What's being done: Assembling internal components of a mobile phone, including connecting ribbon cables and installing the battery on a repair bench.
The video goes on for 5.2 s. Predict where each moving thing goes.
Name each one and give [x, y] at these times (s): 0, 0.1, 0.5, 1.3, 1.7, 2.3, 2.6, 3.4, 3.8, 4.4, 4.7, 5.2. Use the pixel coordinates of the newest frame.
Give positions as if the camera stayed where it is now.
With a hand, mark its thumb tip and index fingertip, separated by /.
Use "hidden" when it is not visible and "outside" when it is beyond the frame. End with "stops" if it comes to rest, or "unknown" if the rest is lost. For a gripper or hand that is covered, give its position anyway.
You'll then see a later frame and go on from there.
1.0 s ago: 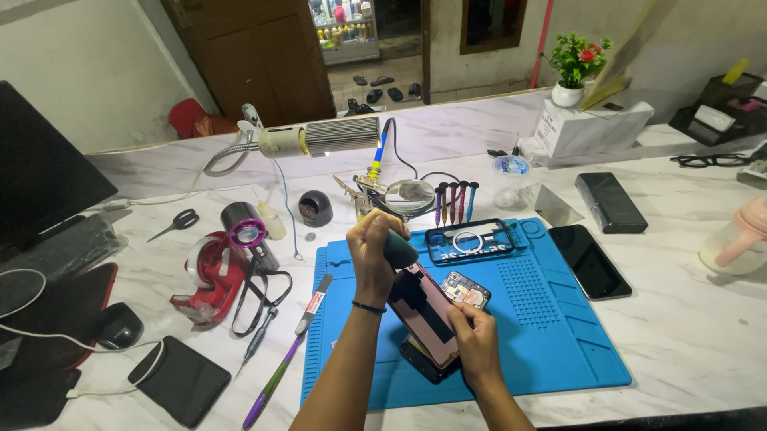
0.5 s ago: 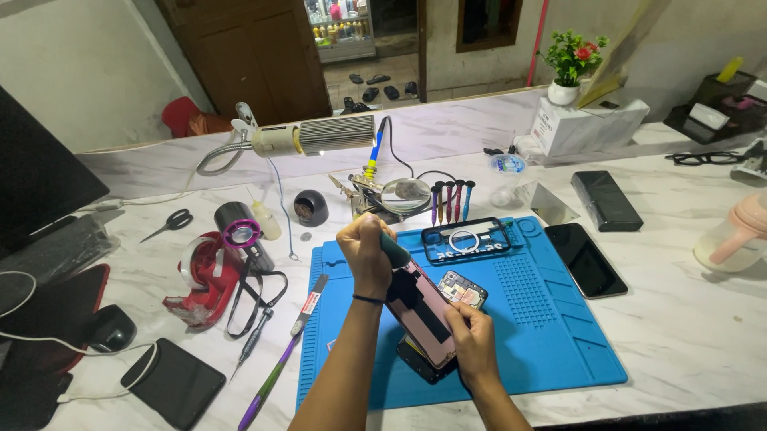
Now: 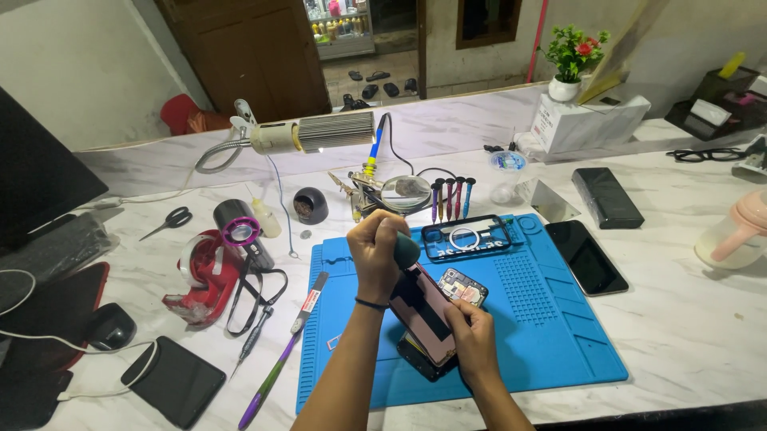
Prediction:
dark green rubber air blower: [400, 249] [399, 249] [394, 250] [395, 251] [392, 249] [400, 244] [393, 248] [409, 282] [415, 330] [381, 293] [391, 292] [374, 253]
left hand: [389, 220]/[404, 235] [383, 218]/[394, 243] [375, 221]/[396, 234] [378, 222]/[402, 230] [373, 217]/[387, 242] [388, 217]/[408, 230] [374, 215]/[389, 241] [380, 254]/[414, 267] [393, 292]/[410, 322] [365, 264]/[389, 287] [380, 253]/[391, 280] [363, 221]/[385, 232]
right hand: [444, 304]/[442, 323] [446, 304]/[449, 328] [446, 304]/[452, 329] [446, 304]/[446, 325] [446, 305]/[453, 330] [444, 304]/[439, 320] [446, 306]/[448, 328] [448, 304]/[460, 330] stops

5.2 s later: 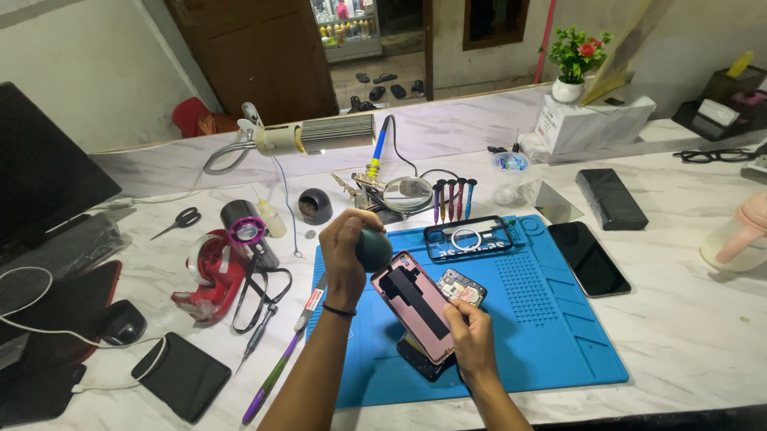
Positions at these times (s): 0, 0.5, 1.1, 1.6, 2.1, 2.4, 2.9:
dark green rubber air blower: [372, 250] [391, 245] [439, 246] [444, 244] [424, 242] [338, 283] [344, 288]
pink phone back cover: [417, 308] [420, 311] [416, 314] [414, 312] [422, 315] [441, 302] [478, 315]
opened phone body with exposed circuitry: [441, 324] [441, 324] [441, 324] [441, 324] [441, 324] [452, 328] [482, 363]
left hand: [361, 219]/[383, 230] [373, 210]/[396, 234] [419, 214]/[437, 232] [425, 214]/[428, 242] [394, 212]/[419, 234] [331, 260]/[346, 266] [359, 269]/[352, 252]
right hand: [446, 304]/[455, 328] [445, 306]/[446, 327] [439, 304]/[433, 319] [437, 302]/[429, 316] [445, 309]/[455, 329] [467, 303]/[454, 302] [503, 323]/[495, 311]

